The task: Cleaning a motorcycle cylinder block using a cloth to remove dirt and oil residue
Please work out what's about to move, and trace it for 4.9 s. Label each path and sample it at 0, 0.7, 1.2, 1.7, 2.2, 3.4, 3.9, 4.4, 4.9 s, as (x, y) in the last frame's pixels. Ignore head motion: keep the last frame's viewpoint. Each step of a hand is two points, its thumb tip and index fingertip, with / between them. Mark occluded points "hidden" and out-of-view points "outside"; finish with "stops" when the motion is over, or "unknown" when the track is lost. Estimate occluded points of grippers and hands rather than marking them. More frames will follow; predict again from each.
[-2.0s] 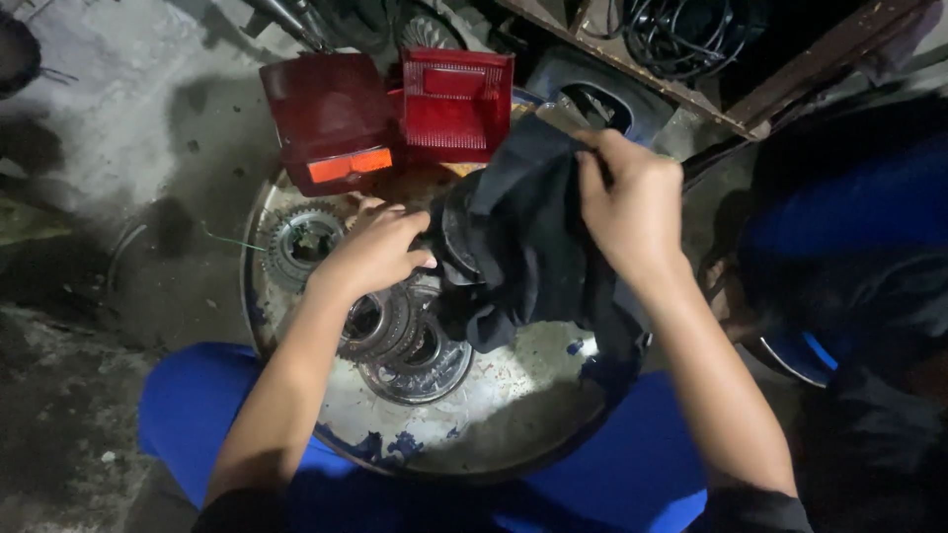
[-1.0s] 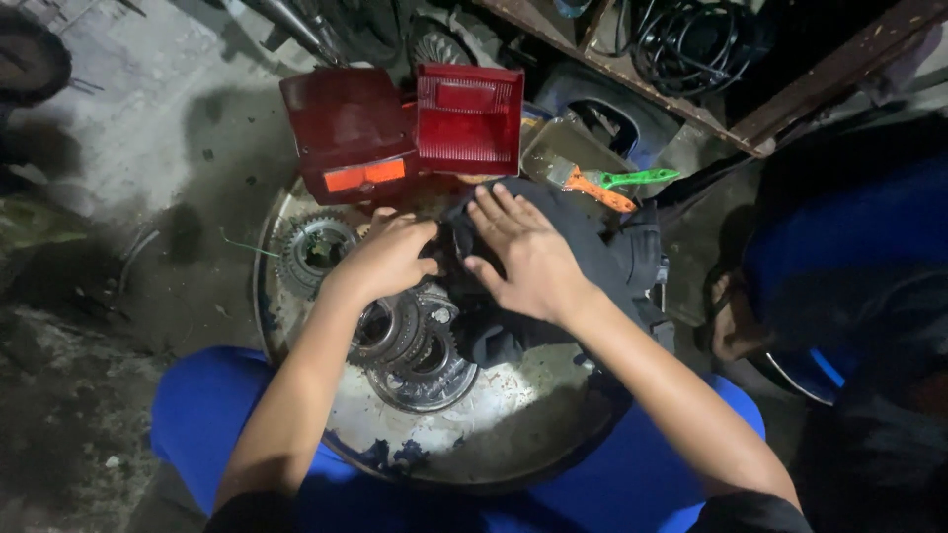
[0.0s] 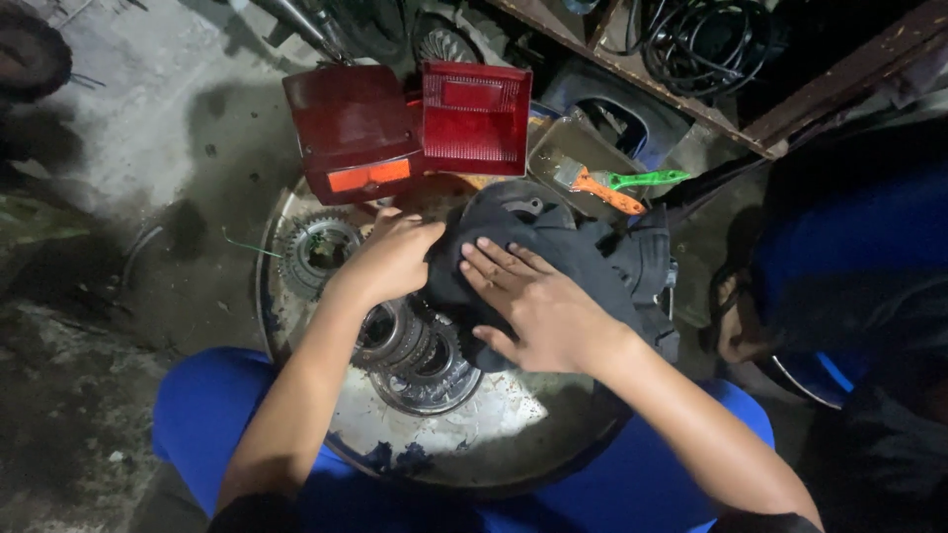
dark gray cloth: (551, 284) (561, 289) (569, 291) (567, 289) (571, 291) (555, 287) stops
left hand: (420, 265)/(439, 244) (431, 273)/(438, 242) (438, 273)/(434, 249) (438, 275)/(435, 252) (441, 274)/(435, 251) (440, 277)/(436, 250) (434, 274)/(436, 248) (427, 268)/(439, 236) (423, 267)/(435, 241)
right hand: (477, 335)/(462, 264) (488, 354)/(479, 270) (518, 361)/(518, 277) (524, 336)/(540, 254) (516, 367)/(536, 274) (510, 277)/(520, 205) (503, 268)/(507, 208) (477, 283)/(476, 220) (479, 271)/(472, 222)

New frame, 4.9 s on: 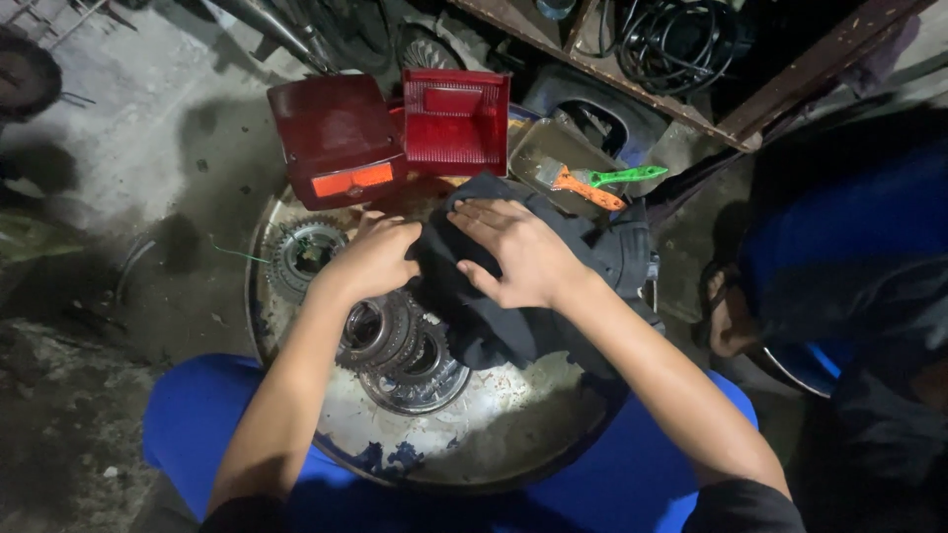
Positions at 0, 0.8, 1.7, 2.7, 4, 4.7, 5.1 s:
dark gray cloth: (533, 274) (527, 277) (531, 281) (543, 283) (545, 289) (538, 280) (530, 278)
right hand: (460, 266)/(452, 219) (458, 285)/(442, 244) (469, 305)/(449, 267) (495, 322)/(476, 290) (528, 300)/(534, 262) (499, 265)/(507, 209) (487, 248)/(482, 213)

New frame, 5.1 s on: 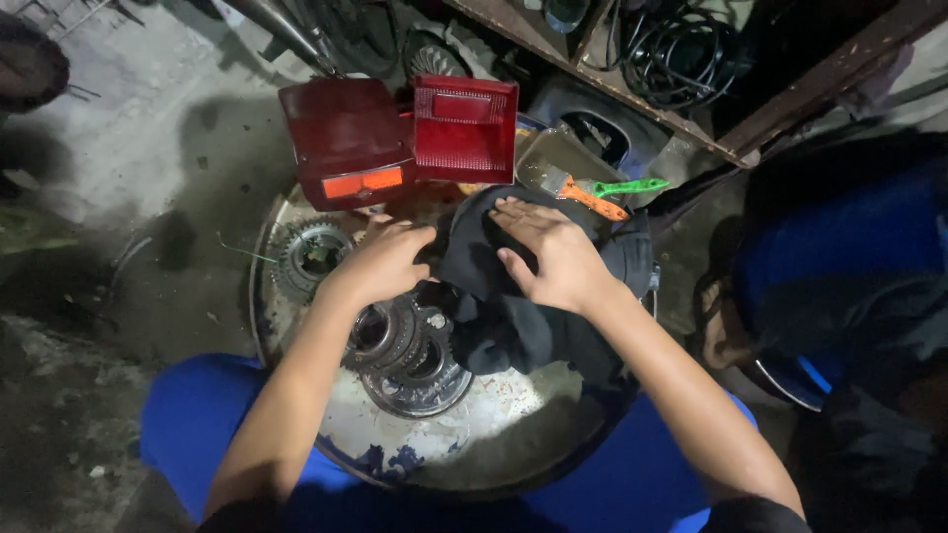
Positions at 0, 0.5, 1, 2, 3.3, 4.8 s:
right hand: (498, 254)/(493, 219) (478, 272)/(469, 235) (481, 269)/(470, 239) (514, 326)/(491, 295) (547, 306)/(537, 277) (518, 250)/(510, 209)

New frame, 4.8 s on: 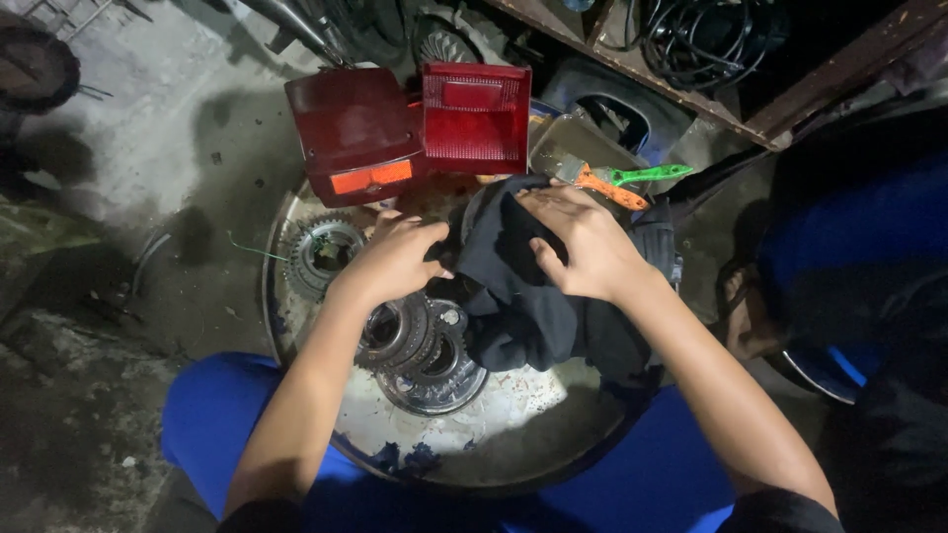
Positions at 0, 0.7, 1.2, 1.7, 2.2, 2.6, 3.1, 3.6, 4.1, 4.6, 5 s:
dark gray cloth: (554, 278) (550, 273) (554, 285) (569, 288) (575, 292) (573, 289) (575, 287) (571, 281) (562, 274) (560, 279) (555, 279)
right hand: (532, 244)/(523, 201) (500, 260)/(488, 219) (488, 280)/(471, 236) (495, 315)/(482, 269) (505, 333)/(497, 290) (532, 325)/(531, 283) (551, 300)/(561, 253) (538, 270)/(543, 223) (515, 242)/(512, 204) (496, 253)/(489, 219) (489, 263)/(480, 225)

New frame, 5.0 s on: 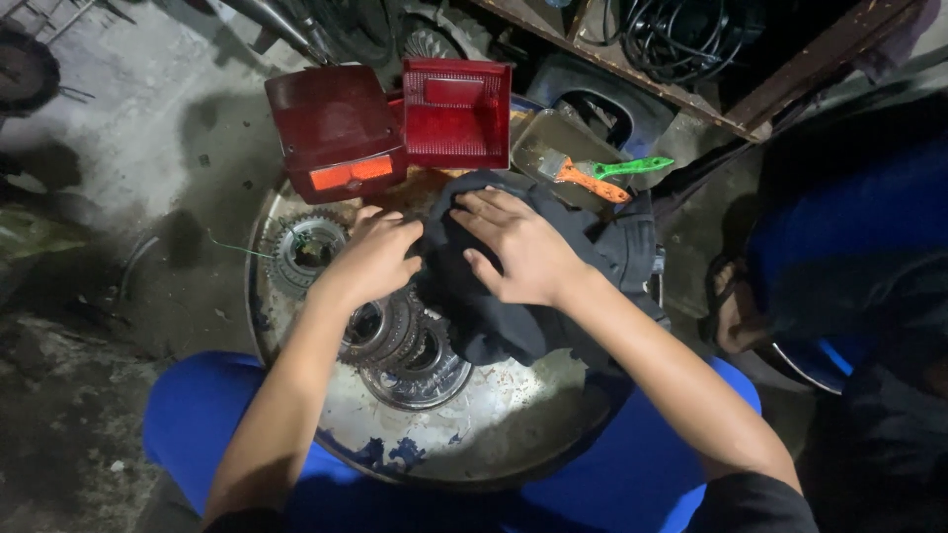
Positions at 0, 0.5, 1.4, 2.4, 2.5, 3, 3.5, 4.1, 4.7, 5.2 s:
dark gray cloth: (533, 269) (539, 272) (549, 280) (551, 284) (551, 283) (548, 279) (542, 274) (535, 273) stops
right hand: (466, 255)/(458, 217) (462, 278)/(458, 231) (468, 319)/(468, 266) (533, 314)/(530, 268) (533, 314)/(532, 269) (527, 291)/(536, 225) (523, 245)/(526, 188) (495, 241)/(487, 198) (471, 257)/(457, 210) (470, 274)/(456, 224)

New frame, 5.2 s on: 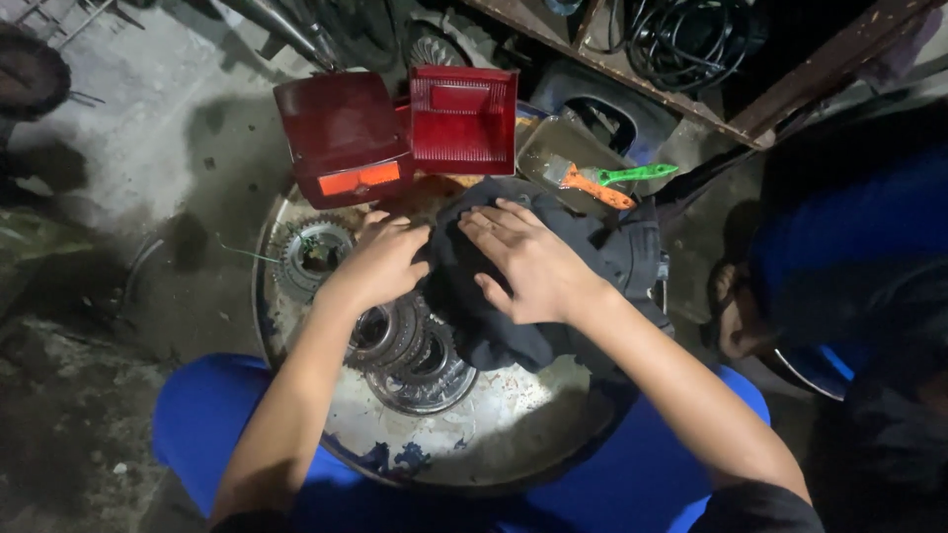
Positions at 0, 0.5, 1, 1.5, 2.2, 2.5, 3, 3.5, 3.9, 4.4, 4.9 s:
dark gray cloth: (539, 275) (542, 278) (551, 287) (556, 291) (560, 291) (560, 291) (557, 290) (553, 286) (548, 280) stops
right hand: (477, 280)/(464, 231) (478, 295)/(469, 244) (487, 315)/(473, 264) (501, 335)/(484, 282) (526, 331)/(518, 283) (530, 325)/(528, 270) (534, 310)/(537, 258) (545, 288)/(547, 235) (545, 261)/(539, 206) (531, 236)/(519, 187) (514, 248)/(508, 201)

